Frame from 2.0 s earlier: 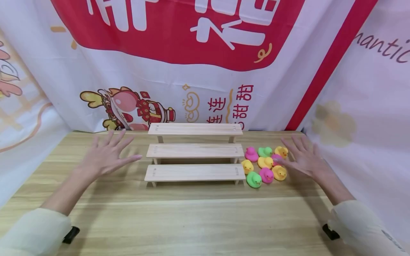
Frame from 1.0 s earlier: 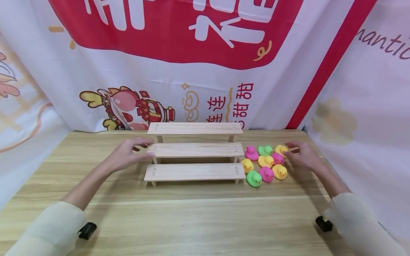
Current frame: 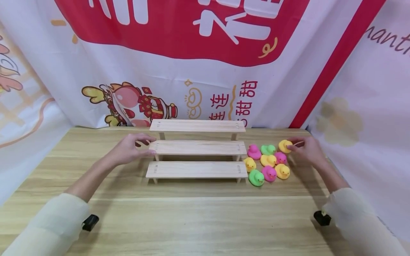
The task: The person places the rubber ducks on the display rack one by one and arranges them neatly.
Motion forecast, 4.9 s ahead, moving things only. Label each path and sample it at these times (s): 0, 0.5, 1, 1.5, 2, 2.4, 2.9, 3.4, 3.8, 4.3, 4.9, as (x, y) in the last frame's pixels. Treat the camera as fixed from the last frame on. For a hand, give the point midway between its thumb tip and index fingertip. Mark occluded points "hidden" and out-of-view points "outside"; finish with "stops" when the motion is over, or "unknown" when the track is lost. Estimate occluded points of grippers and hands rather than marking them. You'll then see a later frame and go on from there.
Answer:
yellow rubber duck: (285, 146) (280, 139) (273, 136) (266, 130) (254, 123) (241, 121) (224, 122) (213, 122) (200, 123) (184, 123) (171, 123)
right hand: (283, 144) (278, 137) (271, 134) (264, 126) (253, 119) (240, 118) (223, 119) (210, 119) (197, 120) (180, 121) (168, 120)

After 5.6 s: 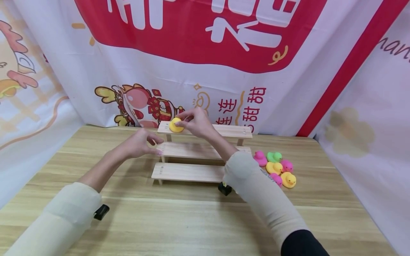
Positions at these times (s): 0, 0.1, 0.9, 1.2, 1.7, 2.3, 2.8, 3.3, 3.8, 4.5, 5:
green rubber duck: (274, 157) (274, 157) (274, 157) (274, 157) (274, 157) (274, 157) (274, 157) (274, 157) (274, 157) (274, 153) (273, 148)
right hand: (173, 122) (173, 121) (182, 119) (193, 119) (219, 121) (256, 122) (266, 140) (273, 153) (273, 156) (271, 150) (272, 144)

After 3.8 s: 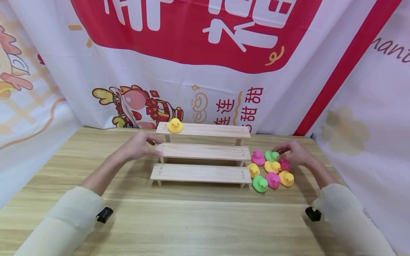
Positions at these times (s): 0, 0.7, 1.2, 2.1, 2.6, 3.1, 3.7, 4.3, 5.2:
green rubber duck: (272, 156) (272, 152) (271, 147) (262, 133) (253, 126) (243, 125) (224, 126) (206, 126) (199, 126)
right hand: (271, 155) (269, 149) (269, 143) (260, 130) (251, 121) (240, 120) (221, 122) (203, 122) (195, 122)

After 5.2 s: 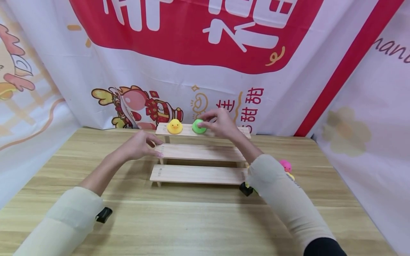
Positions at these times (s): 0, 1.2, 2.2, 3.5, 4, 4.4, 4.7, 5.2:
pink rubber duck: (258, 159) (258, 159) (258, 159) (258, 157) (258, 152) (258, 144) (259, 139) (259, 135)
right hand: (195, 122) (210, 114) (249, 131) (253, 153) (253, 149) (254, 141) (256, 135) (256, 131)

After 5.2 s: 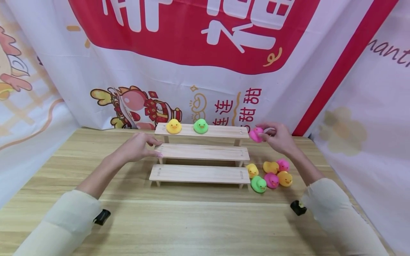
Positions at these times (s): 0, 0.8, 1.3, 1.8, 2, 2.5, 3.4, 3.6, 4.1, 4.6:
pink rubber duck: (257, 134) (257, 127) (250, 127) (242, 127) (240, 128) (231, 128) (225, 128) stops
right hand: (254, 131) (252, 124) (245, 122) (237, 124) (235, 124) (228, 125) (223, 127) stops

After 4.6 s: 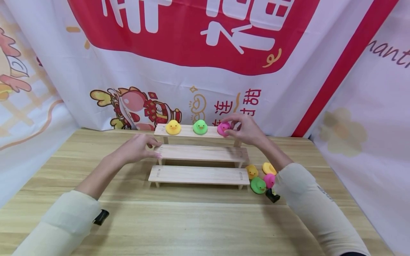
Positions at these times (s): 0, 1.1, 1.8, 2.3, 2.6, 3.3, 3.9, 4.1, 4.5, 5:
yellow rubber duck: (252, 171) (252, 171) (252, 171) (252, 172) (251, 172) (252, 170) (256, 161) (256, 158) (257, 153) (256, 152)
right hand: (220, 127) (249, 138) (247, 164) (246, 172) (245, 172) (248, 169) (253, 160) (253, 157) (254, 152) (252, 151)

